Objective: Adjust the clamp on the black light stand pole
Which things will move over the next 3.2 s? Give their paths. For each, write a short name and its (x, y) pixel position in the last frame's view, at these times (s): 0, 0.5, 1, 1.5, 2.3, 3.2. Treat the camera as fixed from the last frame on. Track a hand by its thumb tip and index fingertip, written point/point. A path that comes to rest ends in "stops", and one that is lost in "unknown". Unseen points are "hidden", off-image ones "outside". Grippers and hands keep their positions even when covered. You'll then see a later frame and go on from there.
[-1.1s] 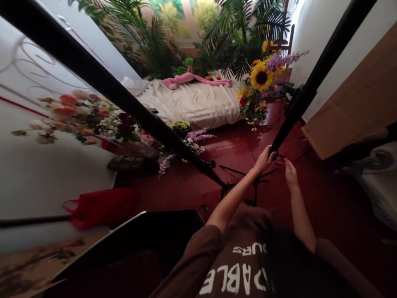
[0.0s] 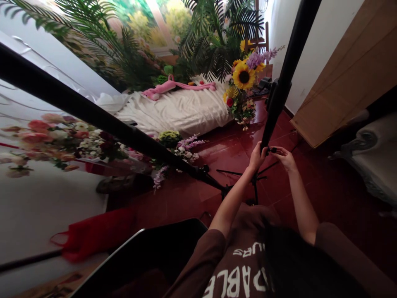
black light stand pole: (274, 113) (274, 113) (277, 104) (273, 116) (271, 126) (271, 124)
right hand: (271, 152)/(272, 148) (280, 138)/(277, 137) unknown

